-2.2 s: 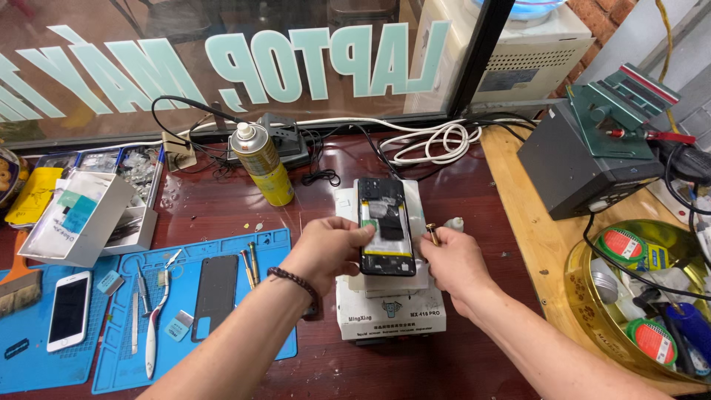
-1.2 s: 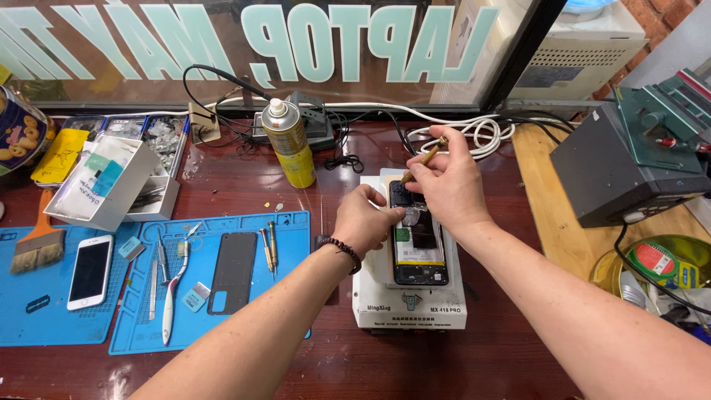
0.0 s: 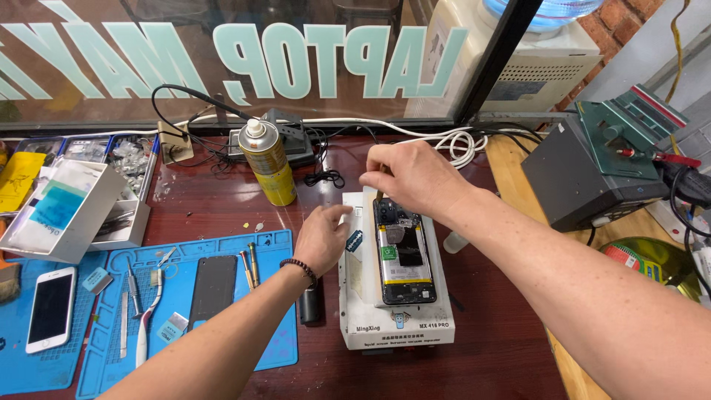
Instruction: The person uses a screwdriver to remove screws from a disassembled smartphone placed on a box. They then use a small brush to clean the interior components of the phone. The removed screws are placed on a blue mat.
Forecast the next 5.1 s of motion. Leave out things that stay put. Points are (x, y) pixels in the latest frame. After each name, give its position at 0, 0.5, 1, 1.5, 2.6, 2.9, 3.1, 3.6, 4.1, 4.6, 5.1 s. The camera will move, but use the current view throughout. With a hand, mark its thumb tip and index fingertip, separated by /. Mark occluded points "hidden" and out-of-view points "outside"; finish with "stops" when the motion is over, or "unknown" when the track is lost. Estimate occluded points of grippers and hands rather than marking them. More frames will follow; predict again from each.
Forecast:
gold precision screwdriver: (381, 184) (390, 187) (389, 190) hidden (386, 181) (397, 173) (398, 179) (400, 178) (399, 176) (413, 171) (418, 175)
left hand: (346, 221)/(349, 210) (354, 205)/(356, 200) (358, 204)/(356, 195) (361, 203)/(364, 200) (374, 210)/(373, 201) (373, 210)/(371, 204) (371, 209)/(370, 202) (371, 209)/(370, 203) (373, 205)/(371, 205) (343, 215)/(340, 212) (350, 218)/(348, 212)
right hand: (369, 182)/(376, 175) (384, 183)/(378, 172) (382, 184)/(395, 180) (374, 175)/(368, 170) (386, 174)/(372, 169) (390, 167)/(381, 157) (391, 171)/(382, 162) (391, 172)/(385, 161) (391, 167)/(388, 155) (408, 163)/(404, 148) (412, 164)/(409, 153)

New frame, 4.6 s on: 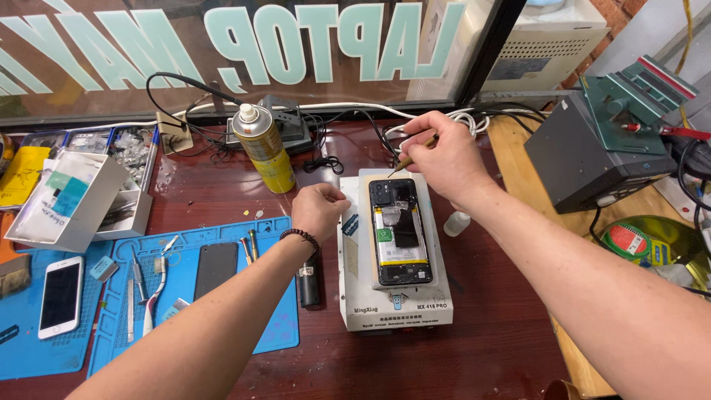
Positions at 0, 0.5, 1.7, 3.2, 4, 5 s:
gold precision screwdriver: (412, 157) (417, 160) (401, 161) (427, 161) (409, 168) (401, 165)
left hand: (345, 204)/(341, 201) (351, 206)/(349, 201) (392, 194)/(384, 180) (339, 204)/(337, 199) (347, 204)/(349, 199) (394, 203)/(393, 177)
right hand: (406, 148)/(403, 134) (411, 149)/(408, 138) (397, 148)/(387, 142) (419, 146)/(414, 140) (402, 157)/(407, 150) (400, 153)/(385, 150)

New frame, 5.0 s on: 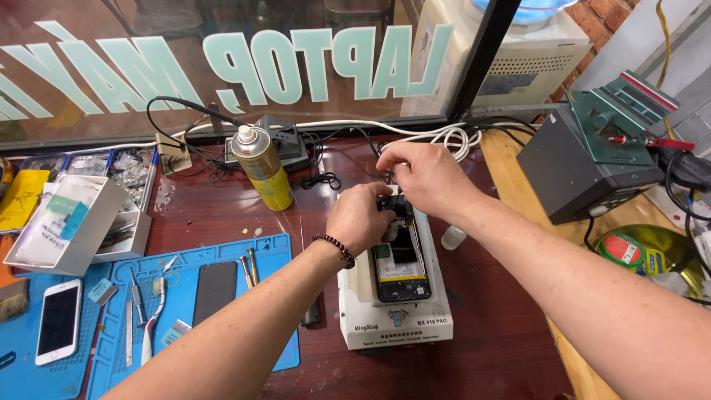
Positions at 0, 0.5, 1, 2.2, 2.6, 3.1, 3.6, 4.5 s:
gold precision screwdriver: (398, 180) (395, 177) (406, 177) (418, 175) (416, 185) (419, 192) (408, 198) (406, 192)
left hand: (391, 217)/(390, 192) (390, 218)/(387, 194) (391, 215)/(389, 193) (388, 215)/(384, 196) (382, 217)/(381, 198) (384, 230)/(376, 195) stops
right hand: (396, 168)/(381, 165) (394, 169)/(382, 163) (405, 169)/(390, 163) (413, 165)/(402, 156) (407, 174)/(400, 166) (408, 183)/(404, 174) (399, 197)/(381, 189) (402, 191)/(382, 181)

